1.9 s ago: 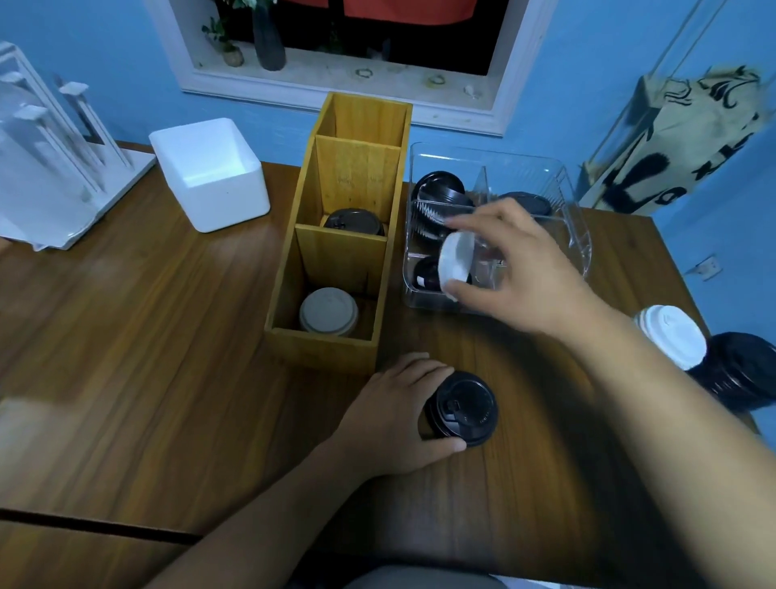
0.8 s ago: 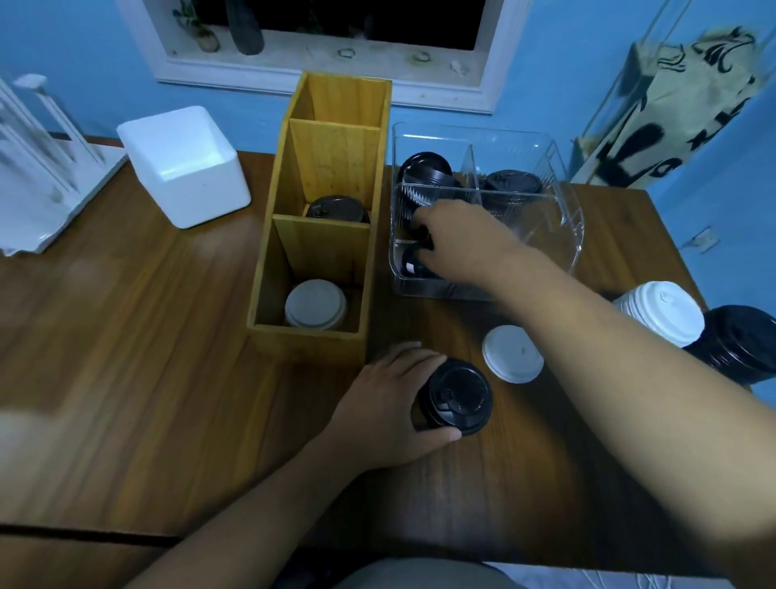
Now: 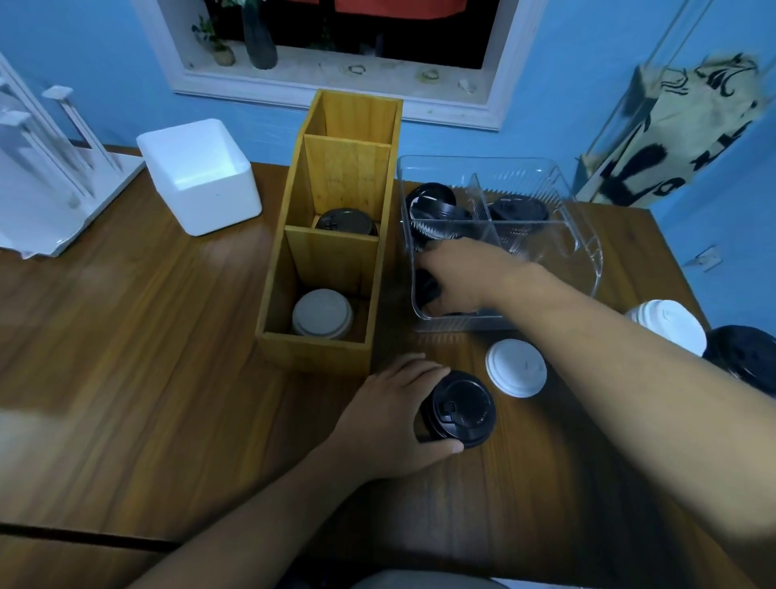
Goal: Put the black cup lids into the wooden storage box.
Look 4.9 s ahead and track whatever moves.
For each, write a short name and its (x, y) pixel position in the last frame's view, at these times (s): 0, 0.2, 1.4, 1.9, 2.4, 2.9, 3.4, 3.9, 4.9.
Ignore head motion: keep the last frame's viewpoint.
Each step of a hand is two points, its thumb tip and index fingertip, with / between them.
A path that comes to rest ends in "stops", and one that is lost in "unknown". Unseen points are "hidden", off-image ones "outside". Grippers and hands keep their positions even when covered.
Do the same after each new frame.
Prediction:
stack of black cup lids: (460, 409) (459, 410) (457, 411) (460, 420) (449, 415) (449, 417) (456, 419) (460, 407) (456, 392)
small bunch of black cup lids: (427, 285) (421, 276) (527, 448) (522, 438) (503, 423) (470, 413) (462, 415) (465, 402) hidden
small bunch of black cup lids: (518, 213) (518, 213) (518, 213) (518, 213) (518, 213) (518, 213) (518, 213) (518, 213) (502, 218)
left hand: (462, 441)/(449, 362) (462, 440)/(450, 362) (456, 447)/(447, 369) (461, 457)/(452, 377) (459, 453)/(450, 372) (460, 455)/(447, 370) (456, 457)/(446, 372) (457, 429)/(445, 359) (452, 419)/(440, 351)
right hand: (425, 308)/(412, 269) (413, 301)/(406, 259) (510, 487)/(531, 422) (493, 466)/(531, 404) (491, 464)/(507, 383) (454, 450)/(464, 375) (458, 461)/(449, 383) (467, 428)/(450, 361) (489, 203)/(486, 208)

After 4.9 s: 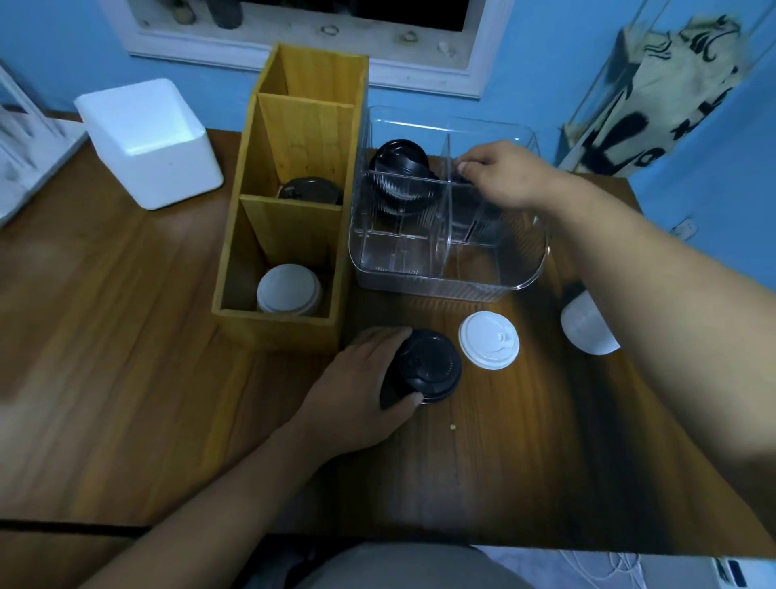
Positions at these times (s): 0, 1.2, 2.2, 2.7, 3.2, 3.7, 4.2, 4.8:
stack of black cup lids: (426, 366) (427, 370) (430, 378) (427, 389) (431, 384) (434, 383) (429, 365) (428, 361)
small bunch of black cup lids: (475, 186) (477, 343) (499, 377) (442, 383) (440, 378) (440, 377) hidden hidden
left hand: (421, 393)/(410, 324) (422, 399)/(413, 333) (423, 407)/(417, 336) (427, 418)/(417, 333) (431, 411)/(419, 338) (431, 408)/(419, 339) (425, 397)/(408, 322) (424, 391)/(409, 317)
right hand: (460, 168)/(458, 175) (467, 386)/(467, 302) (492, 420)/(491, 343) (438, 422)/(422, 351) (435, 423)/(421, 348) (453, 402)/(431, 342) (446, 282)/(426, 269) (400, 146)/(397, 147)

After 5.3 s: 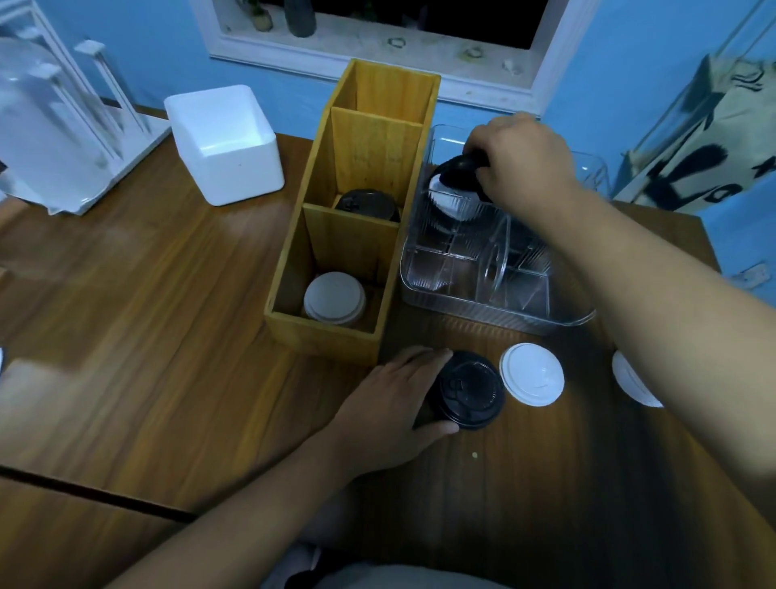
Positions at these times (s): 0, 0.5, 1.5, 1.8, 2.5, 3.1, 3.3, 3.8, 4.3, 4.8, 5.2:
stack of black cup lids: (467, 390) (468, 398) (478, 438) (477, 435) (462, 435) (473, 435) (472, 433) (470, 420) (465, 397) (464, 380) (462, 379)
black cup lid: (462, 171) (547, 405) (562, 449) (558, 444) (492, 448) (484, 433) (481, 430) (478, 417) hidden hidden hidden
left hand: (460, 419)/(452, 342) (458, 431)/(454, 355) (461, 483)/(463, 397) (461, 478)/(462, 392) (464, 477)/(463, 393) (462, 479)/(464, 388) (466, 479)/(462, 387) (466, 457)/(457, 372) (462, 432)/(454, 348) (456, 411)/(445, 337) (456, 409)/(445, 339)
right hand: (491, 163)/(476, 152) (573, 420)/(570, 403) (547, 489)/(567, 428) (542, 487)/(564, 415) (471, 497)/(488, 390) (470, 469)/(481, 390) (467, 466)/(479, 390) (489, 432)/(483, 368) (492, 246)/(480, 237) (440, 184)/(453, 171) (435, 191)/(457, 197)

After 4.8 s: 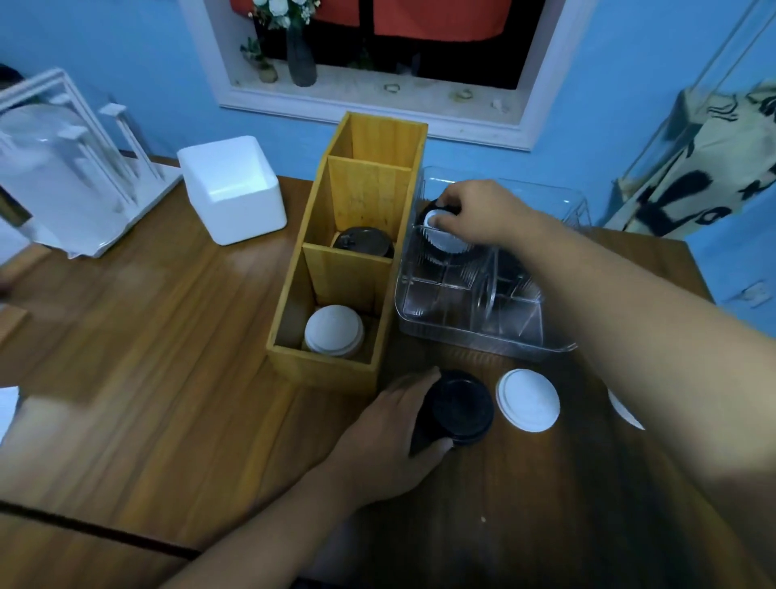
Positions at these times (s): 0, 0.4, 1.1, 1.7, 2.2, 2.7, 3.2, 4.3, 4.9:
white cup lid: (527, 400) (527, 400) (527, 400) (527, 400) (540, 405) (527, 410) (528, 425) (525, 453) hidden
white cup lid: (445, 232) (449, 236) (519, 346) (543, 482) (563, 500) (576, 501) (592, 503) (559, 454) (547, 454)
left hand: (451, 439)/(439, 365) (451, 437)/(439, 367) (450, 443)/(440, 370) (453, 446)/(451, 379) (528, 430)/(535, 367) (517, 428)/(530, 371) (509, 435)/(553, 389) (518, 464)/(532, 400) (508, 451)/(520, 410)
right hand: (429, 220)/(441, 208) (425, 226)/(446, 231) (546, 355)/(537, 365) (578, 496)/(590, 516) (561, 539)/(552, 451) (564, 538)/(572, 443) (582, 539)/(582, 449) (540, 475)/(533, 405) (532, 475)/(520, 410)

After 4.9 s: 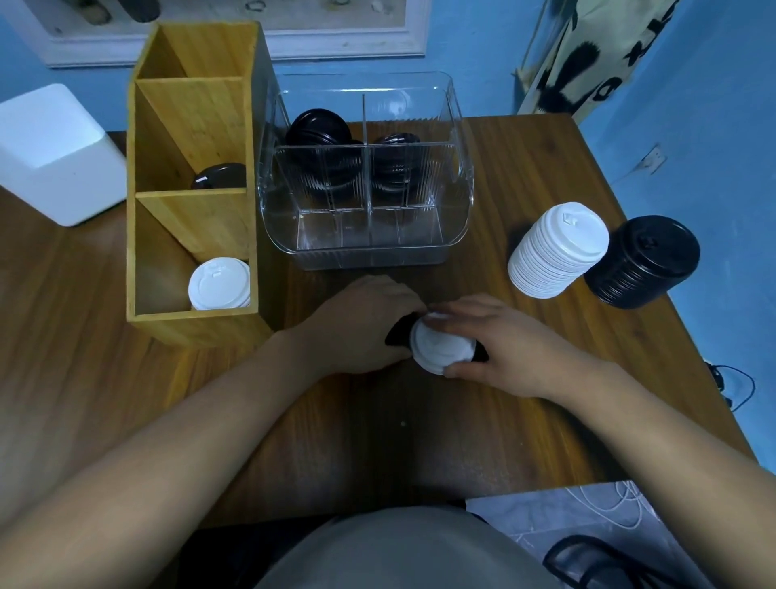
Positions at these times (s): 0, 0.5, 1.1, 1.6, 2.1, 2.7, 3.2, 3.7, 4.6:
stack of black cup lids: hidden (360, 323) (355, 323) (365, 311) (364, 311) (368, 327) (362, 339) stops
white cup lid: (441, 342) (439, 302) (428, 299) (418, 287) stops
small bunch of black cup lids: (396, 158) (396, 158) (396, 158) (396, 158) (398, 151) (390, 237) (384, 316) (374, 328) (374, 331)
left hand: (419, 353)/(426, 312) (389, 346)/(380, 266) (362, 354)/(352, 278) (374, 346)/(354, 276) (375, 345)/(352, 272) (379, 365)/(364, 282) (374, 372)/(342, 276) (378, 375)/(345, 277) (380, 379)/(356, 290)
right hand: (444, 368)/(425, 312) (442, 327)/(438, 271) (439, 321)/(417, 290) (389, 132)/(385, 132) (382, 158)/(399, 140) (388, 289)/(379, 205) (386, 361)/(370, 279) (388, 368)/(350, 296) (368, 367)/(350, 298)

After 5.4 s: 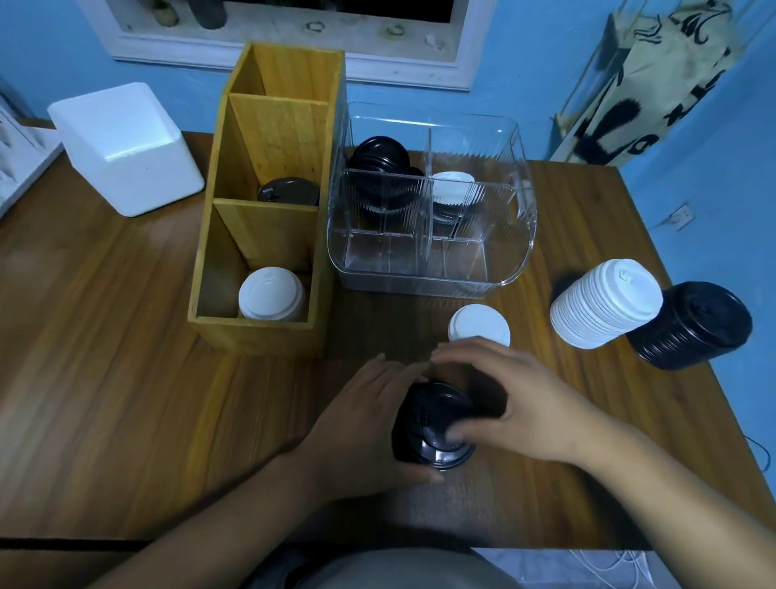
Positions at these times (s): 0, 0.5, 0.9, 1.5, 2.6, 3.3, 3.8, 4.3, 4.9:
stack of black cup lids: (433, 426) (428, 399) (412, 381) (411, 381) (414, 383) (414, 383) (414, 384) (405, 388) (413, 384)
black cup lid: (380, 159) (380, 159) (361, 160) (377, 135) (502, 415) (519, 419) (506, 404) (414, 381) (419, 377)
left hand: (446, 472)/(427, 367) (448, 445)/(427, 348) (426, 431)/(407, 330) (423, 428)/(402, 334) (426, 431)/(404, 339) (427, 429)/(402, 338) (427, 430)/(403, 336) (429, 431)/(398, 322) (426, 424)/(405, 338)
right hand: (444, 433)/(432, 362) (461, 141)/(453, 141) (354, 166)/(378, 168) (397, 123)/(402, 134) (531, 428)/(514, 378) (528, 463)/(514, 375) (500, 442)/(499, 361) (400, 418)/(401, 339) (404, 392)/(405, 336)

